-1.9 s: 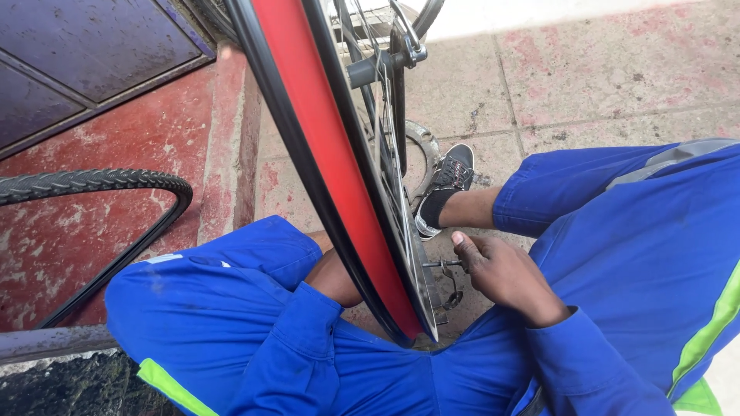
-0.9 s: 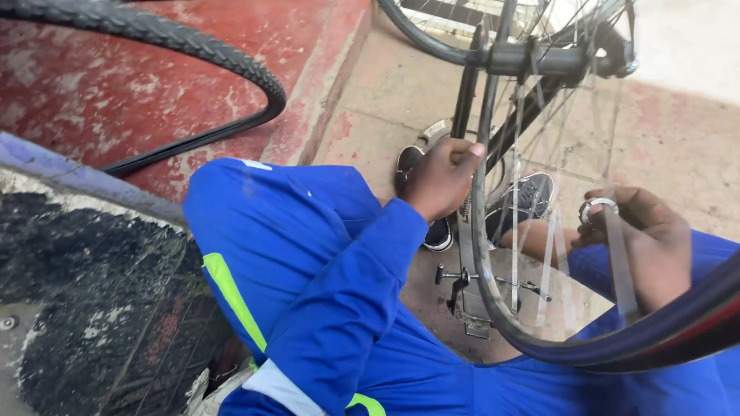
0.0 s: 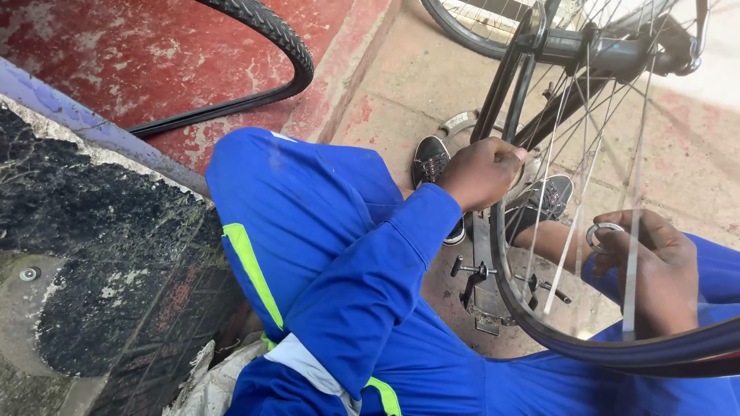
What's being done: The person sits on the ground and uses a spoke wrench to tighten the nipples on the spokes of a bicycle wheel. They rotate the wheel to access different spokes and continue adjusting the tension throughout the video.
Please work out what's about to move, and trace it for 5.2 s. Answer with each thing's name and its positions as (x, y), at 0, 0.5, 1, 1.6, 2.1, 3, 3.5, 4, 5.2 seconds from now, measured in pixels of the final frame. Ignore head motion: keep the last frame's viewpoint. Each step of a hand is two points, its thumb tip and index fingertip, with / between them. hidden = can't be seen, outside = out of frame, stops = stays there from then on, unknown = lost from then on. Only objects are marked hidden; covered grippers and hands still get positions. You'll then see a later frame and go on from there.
bicycle wheel with red rim tape: (607, 168) (609, 166) (614, 164) (626, 164) (619, 166) stops
round silver spoke wrench: (605, 237) (601, 238) (599, 237) (596, 237) (595, 238) (591, 237) stops
left hand: (519, 157)/(511, 160) (530, 144)/(521, 146) (568, 136)/(592, 139) (593, 128)/(620, 129) (542, 150)/(529, 157) (513, 156)/(521, 141) (557, 200)/(546, 201) (596, 166)/(629, 149) (538, 186)/(532, 180)
right hand: (607, 236)/(606, 224) (604, 236)/(599, 227) (598, 236)/(596, 226) (597, 236)/(594, 228) (593, 236)/(592, 232) (586, 235)/(585, 227) (594, 234)/(590, 231) (596, 240)/(587, 229) (591, 240)/(586, 232)

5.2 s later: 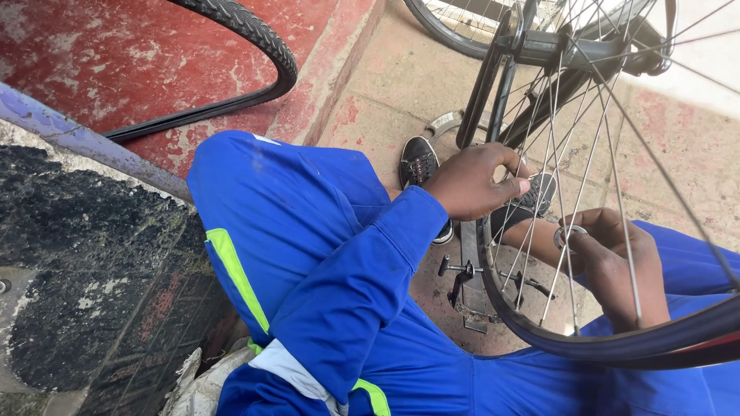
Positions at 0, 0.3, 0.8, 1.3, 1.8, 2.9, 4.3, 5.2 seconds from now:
bicycle wheel with red rim tape: (595, 168) (595, 168) (596, 167) (593, 166) (608, 136) (599, 167) (599, 171) (593, 174)
left hand: (521, 187)/(514, 182) (514, 191)/(515, 182) (509, 193)/(510, 171) (517, 203)/(507, 210) (623, 173)/(611, 197) (449, 265)/(446, 262) (481, 260)/(472, 252) (488, 200)/(501, 202)
right hand: (572, 238)/(568, 231) (571, 234)/(565, 229) (589, 233)/(581, 219) (588, 236)/(576, 213) (591, 237)/(580, 213) (518, 261)/(517, 269) (512, 260)/(510, 262) (530, 258)/(534, 269)

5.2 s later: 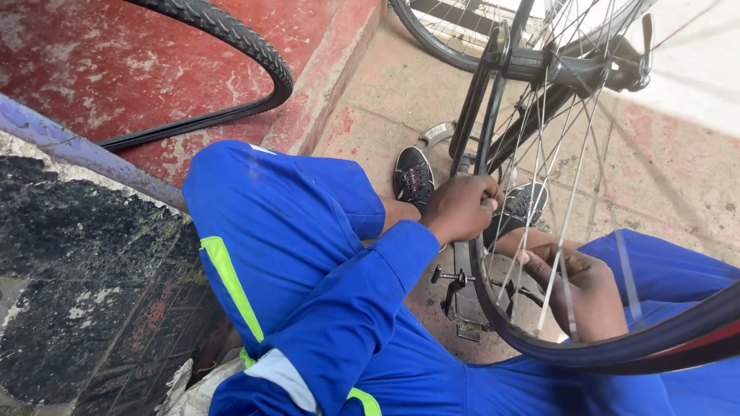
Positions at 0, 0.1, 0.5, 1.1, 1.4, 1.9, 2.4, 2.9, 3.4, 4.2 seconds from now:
bicycle wheel with red rim tape: (587, 179) (589, 175) (590, 171) (589, 174) (586, 167) (583, 162) (588, 176) (587, 176) (591, 179) (585, 177)
round silver spoke wrench: hidden hidden hidden hidden hidden hidden (551, 275) (530, 264) (519, 273) (505, 279)
left hand: (485, 204)/(497, 205) (493, 190)/(498, 187) (479, 175)/(499, 159) (529, 215)/(516, 214) (580, 195)/(554, 216) (582, 193)/(565, 205) (534, 210)/(522, 223) (529, 172)/(509, 176) (524, 248)/(501, 206) (533, 258)/(509, 225)
right hand: (526, 261)/(530, 272) (524, 255)/(518, 248) (535, 246)/(534, 258) (551, 247)/(546, 259) (548, 249)/(544, 259) (541, 253)/(537, 259) (545, 251)/(540, 261) (539, 263)/(529, 242) (528, 275)/(522, 267) (524, 279)/(516, 266)

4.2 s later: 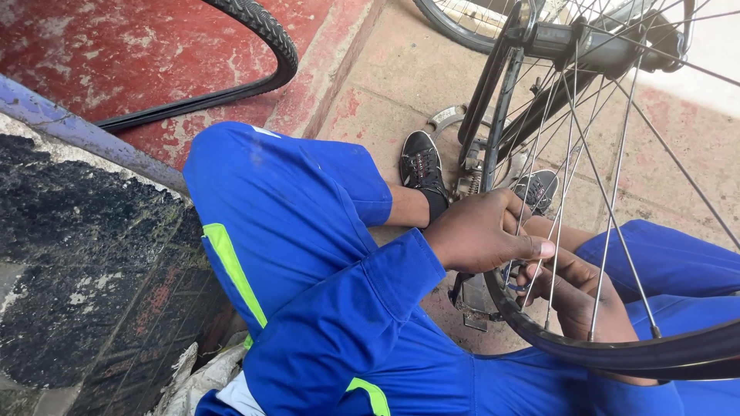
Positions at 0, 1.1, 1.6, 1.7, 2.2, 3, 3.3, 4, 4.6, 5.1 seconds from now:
bicycle wheel with red rim tape: (601, 171) (601, 174) (605, 169) (607, 168) (657, 189) (496, 119) (566, 171) (630, 164) (610, 164) (610, 167)
round silver spoke wrench: (512, 275) (513, 281) (512, 277) (511, 278) (522, 307) (518, 304) (519, 300) (519, 293) (527, 281) (547, 260)
left hand: (544, 255)/(518, 221) (549, 255)/(525, 227) (549, 257)/(525, 223) (553, 256)/(527, 227) (531, 244)/(534, 235) (517, 237)/(507, 229) (536, 250)/(532, 238) (532, 238)/(524, 201) (529, 242)/(533, 224) (504, 214)/(506, 214)
right hand: (532, 275)/(524, 263) (525, 273)/(522, 277) (531, 279)/(518, 274) (534, 277)/(521, 280) (542, 279)/(507, 272) (535, 295)/(505, 285) (528, 293)/(496, 276) (532, 293)/(515, 275) (538, 286)/(523, 261) (553, 262)/(546, 247)

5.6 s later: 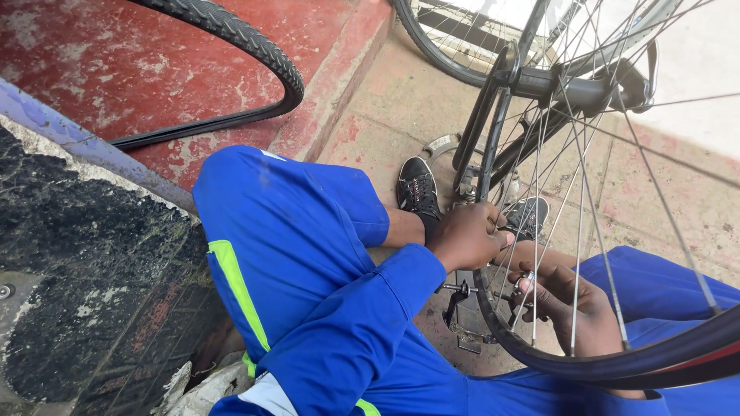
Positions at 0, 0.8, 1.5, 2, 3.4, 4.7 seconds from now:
round silver spoke wrench: (520, 291) (505, 288) (504, 291) (506, 292) (507, 293) (510, 300)
left hand: (506, 237)/(498, 226) (500, 240)/(506, 241) (503, 239)/(510, 240) (502, 241)/(502, 232) (523, 266)/(515, 258) (528, 265)/(520, 257)
right hand: (526, 285)/(523, 274) (504, 299)/(500, 272) (499, 303)/(497, 284) (509, 305)/(510, 274) (500, 305)/(507, 296) (517, 312)/(514, 290)

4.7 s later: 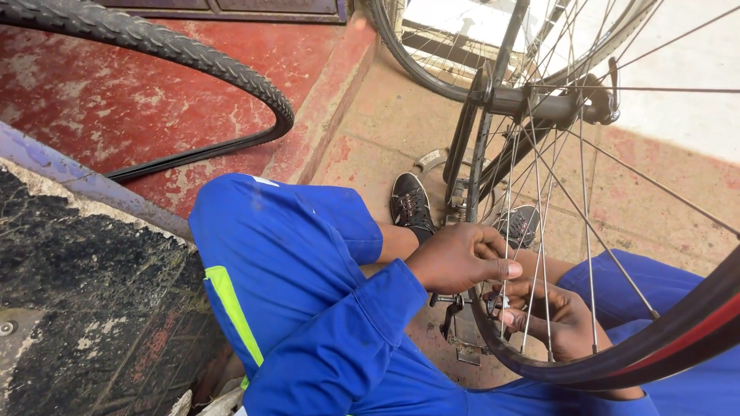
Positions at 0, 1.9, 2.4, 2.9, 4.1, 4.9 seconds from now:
bicycle wheel with red rim tape: (578, 196) (489, 167) (437, 162) (391, 165) (405, 168) (413, 171)
left hand: (511, 273)/(504, 265) (485, 232)/(482, 238) (478, 240)/(477, 245) (417, 238)/(419, 241) (404, 249)/(410, 249) (406, 252)/(413, 250)

